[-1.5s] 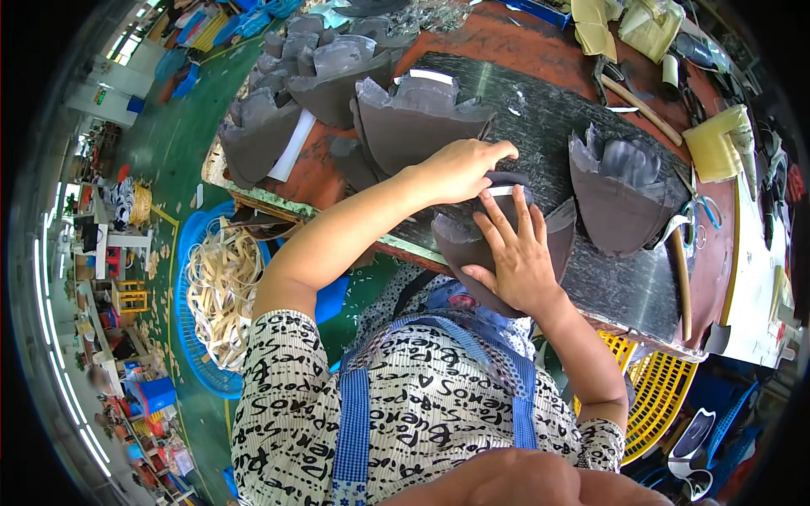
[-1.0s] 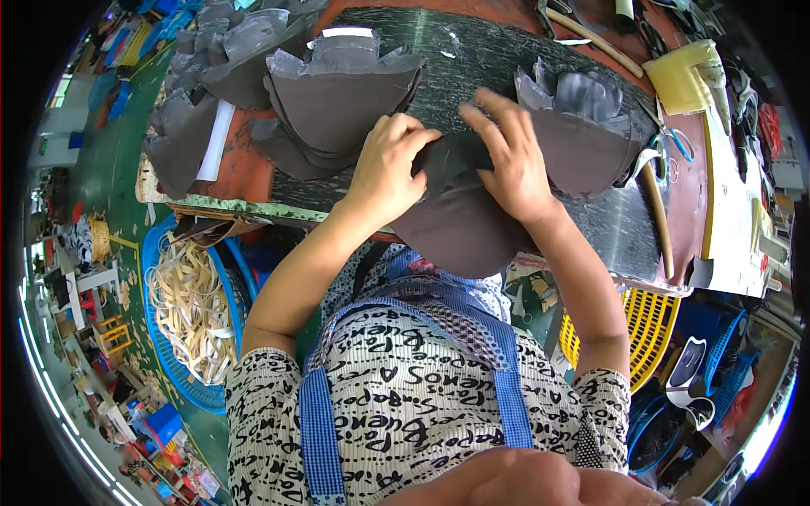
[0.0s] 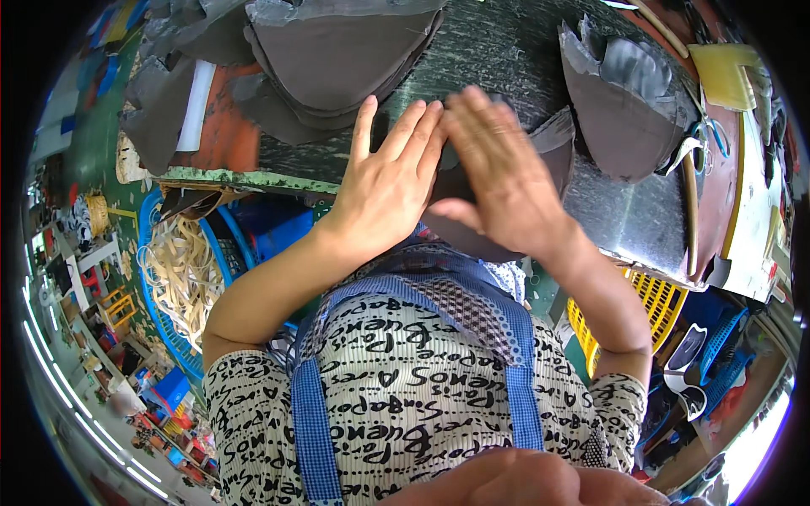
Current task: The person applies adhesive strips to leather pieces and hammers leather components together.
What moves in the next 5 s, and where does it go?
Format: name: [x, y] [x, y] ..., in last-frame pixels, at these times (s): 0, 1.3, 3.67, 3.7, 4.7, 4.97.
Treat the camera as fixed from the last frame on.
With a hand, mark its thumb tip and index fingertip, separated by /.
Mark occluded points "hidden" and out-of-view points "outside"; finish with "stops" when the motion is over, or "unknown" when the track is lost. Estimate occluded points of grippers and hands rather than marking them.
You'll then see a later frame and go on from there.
dark brown leather shoe upper: [475, 190] [631, 102] [631, 102] [631, 102] hidden hidden
dark brown leather shoe upper: [342, 46] [441, 174] [461, 192] [460, 193] [627, 101] [641, 107]
dark brown leather shoe upper: hidden [332, 38] [332, 38] [332, 38] [467, 207] [462, 173]
left hand: [421, 176]/[437, 123] [435, 110]/[431, 99] [359, 149]/[348, 138] [362, 154]/[350, 145] [443, 127]/[415, 98] [433, 94]/[454, 81]
right hand: [442, 199]/[468, 108] [470, 179]/[482, 115] [473, 130]/[491, 89] [470, 131]/[486, 89] [646, 101]/[652, 79] [420, 210]/[427, 140]

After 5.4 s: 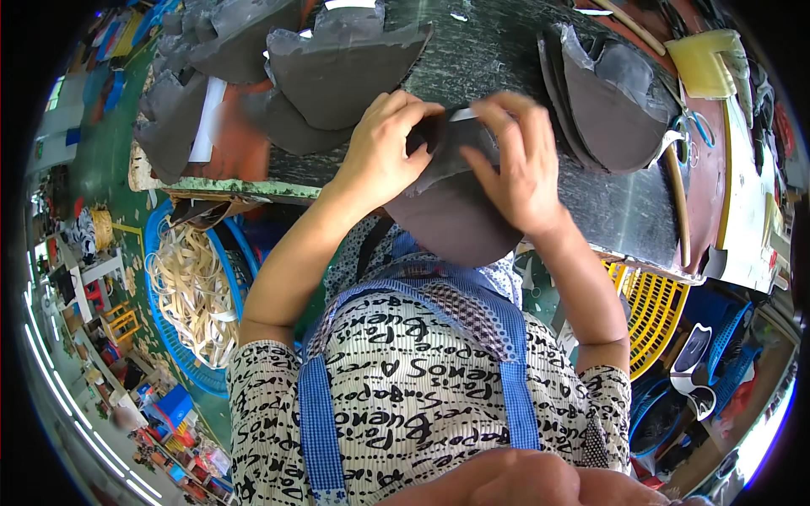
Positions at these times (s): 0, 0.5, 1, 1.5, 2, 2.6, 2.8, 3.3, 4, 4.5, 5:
dark brown leather shoe upper: [456, 196] [461, 207] [470, 194] [605, 104] [606, 106] [606, 106] [606, 106] [606, 106] hidden hidden hidden
dark brown leather shoe upper: [344, 66] [344, 66] [344, 66] [403, 84] [459, 181] [469, 188] [471, 190] [463, 195] [613, 102] stops
dark brown leather shoe upper: hidden hidden hidden hidden [314, 89] [314, 89] [314, 89] [314, 89] [407, 140] [448, 210] [445, 189]
left hand: [423, 141]/[440, 107] [420, 180]/[430, 132] [397, 99]/[409, 81] [380, 57]/[364, 35] [432, 102]/[455, 79] [424, 148]/[445, 107] [425, 159]/[438, 115] [418, 170]/[433, 123] [371, 96]/[356, 82] [458, 175]/[424, 167] [433, 122]/[428, 121]
right hand: [469, 155]/[465, 107] [464, 173]/[465, 129] [483, 125]/[502, 95] [599, 112]/[611, 96] [431, 199]/[435, 143] [483, 137]/[466, 106] [488, 141]/[470, 109] [447, 184]/[451, 119] [646, 61]/[669, 47] [464, 233]/[466, 214] [432, 249]/[433, 181]

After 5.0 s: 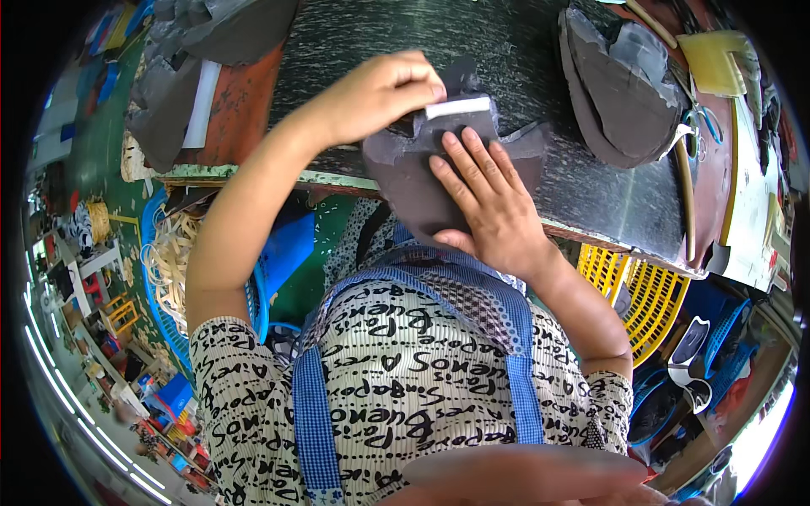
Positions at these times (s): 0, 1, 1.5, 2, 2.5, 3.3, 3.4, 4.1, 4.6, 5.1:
dark brown leather shoe upper: [449, 175] [449, 174] [449, 178] [448, 181] [483, 147] [649, 105] stops
dark brown leather shoe upper: [243, 30] [243, 30] [243, 30] [243, 30] [243, 30] [260, 13] [251, 11] [551, 322] [468, 200] [471, 214]
wooden-handled cobbler's hammer: [686, 180] [686, 180] [686, 180] [686, 180] [686, 180] [688, 155] [697, 167] [624, 139] [558, 190] [571, 181]
left hand: [437, 104]/[432, 103] [417, 134]/[439, 101] [416, 151]/[438, 116] [423, 157]/[434, 133] [403, 153]/[413, 116] [257, 12]/[263, 3] outside [437, 133]/[451, 112] [456, 124]/[483, 109] [462, 163]/[487, 145]
right hand: [435, 236]/[436, 166] [487, 132]/[472, 105] [480, 151]/[471, 111] [450, 171]/[454, 114] [507, 91]/[524, 66] [678, 158]/[685, 142] [686, 151]/[692, 140] [591, 98]/[598, 89] [519, 177]/[535, 161] [529, 160]/[549, 160]

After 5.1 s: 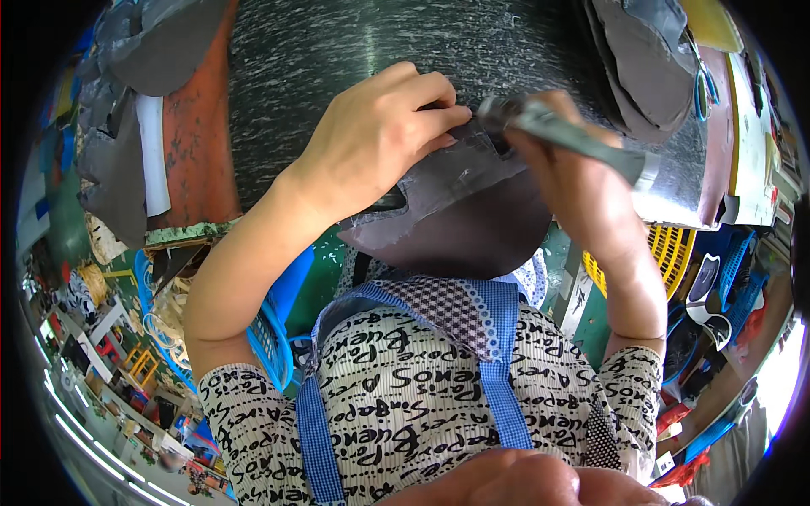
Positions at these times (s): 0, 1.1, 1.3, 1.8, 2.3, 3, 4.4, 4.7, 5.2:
dark brown leather shoe upper: [458, 205] [452, 209] [432, 212] [427, 212] [420, 212] [425, 205] [423, 200] [425, 190] outside
dark brown leather shoe upper: [167, 46] [167, 46] [167, 46] [167, 46] [167, 46] [167, 46] [167, 46] [167, 46] [183, 35]
wooden-handled cobbler's hammer: [559, 137] [541, 105] [522, 109] [512, 101] [492, 95] [482, 68] [477, 84] [568, 76] [612, 125]
left hand: [438, 140]/[461, 115] [422, 152]/[432, 129] [406, 150]/[405, 126] [393, 151]/[398, 131] [389, 140]/[381, 121] [389, 152]/[377, 132] [386, 139]/[374, 136] [380, 111]/[382, 108] [157, 22]/[153, 5]
right hand: [511, 123]/[533, 119] [470, 120]/[488, 106] [456, 130]/[472, 113] [451, 110]/[459, 91] [429, 117]/[436, 99] [400, 110]/[416, 94] [407, 105]/[416, 89] [489, 84]/[510, 73] [556, 123]/[575, 125]

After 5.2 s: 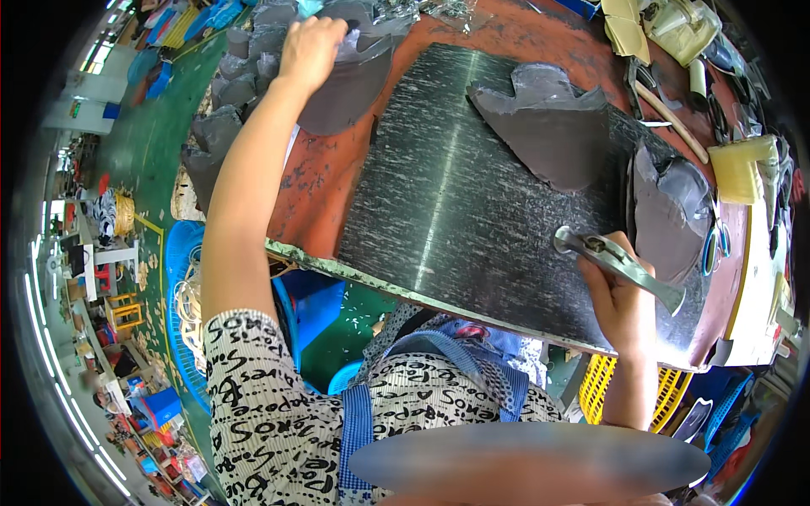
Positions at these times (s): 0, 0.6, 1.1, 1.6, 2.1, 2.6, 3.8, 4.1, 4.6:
dark brown leather shoe upper: [344, 78] [500, 197] [502, 297] [485, 271] [493, 284] stops
wooden-handled cobbler's hammer: [618, 263] [654, 196] [660, 232] [570, 268] [597, 252] [579, 257] [564, 218] [552, 228] [542, 222]
left hand: [328, 50]/[333, 33] [471, 189]/[474, 175] [514, 265]/[506, 245] [507, 216]/[510, 206] [507, 228]/[526, 224] [508, 231]/[523, 221] [472, 241]/[486, 227] [476, 233]/[486, 220] [474, 235]/[480, 223]
right hand: [582, 257]/[592, 260] [568, 237]/[598, 173] [616, 230]/[613, 205] [541, 262]/[550, 260] [558, 249]/[568, 247] [544, 249]/[560, 252] [518, 229]/[530, 219] [520, 227]/[526, 218] [505, 224]/[517, 216]

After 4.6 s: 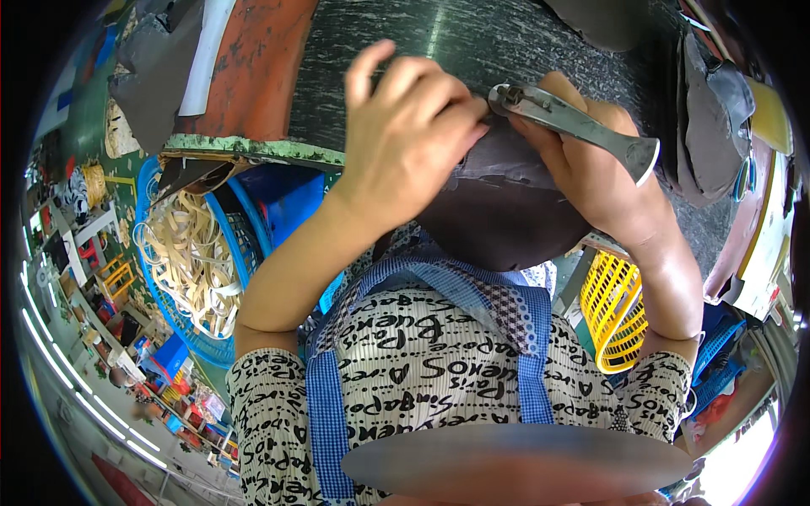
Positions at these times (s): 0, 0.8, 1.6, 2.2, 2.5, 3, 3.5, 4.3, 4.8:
dark brown leather shoe upper: [500, 192] [508, 188] [504, 199] [501, 195] [513, 183] [598, 41] stops
dark brown leather shoe upper: outside outside outside outside outside outside [509, 189] [490, 191] [494, 188]
wooden-handled cobbler's hammer: [575, 124] [644, 101] [553, 116] [588, 114] [675, 137] [678, 190] [761, 214] [610, 151] [610, 138]
left hand: [470, 129]/[478, 112] [479, 124]/[468, 110] [479, 133]/[476, 127] [473, 127]/[462, 112] [497, 103]/[498, 84] unknown
right hand: [518, 117]/[537, 109] [562, 78]/[565, 64] [509, 106]/[529, 102] [510, 117]/[529, 102] [624, 119]/[634, 115] [642, 172]/[650, 175] [730, 185]/[726, 150] [566, 139]/[585, 138] [561, 125]/[580, 122]

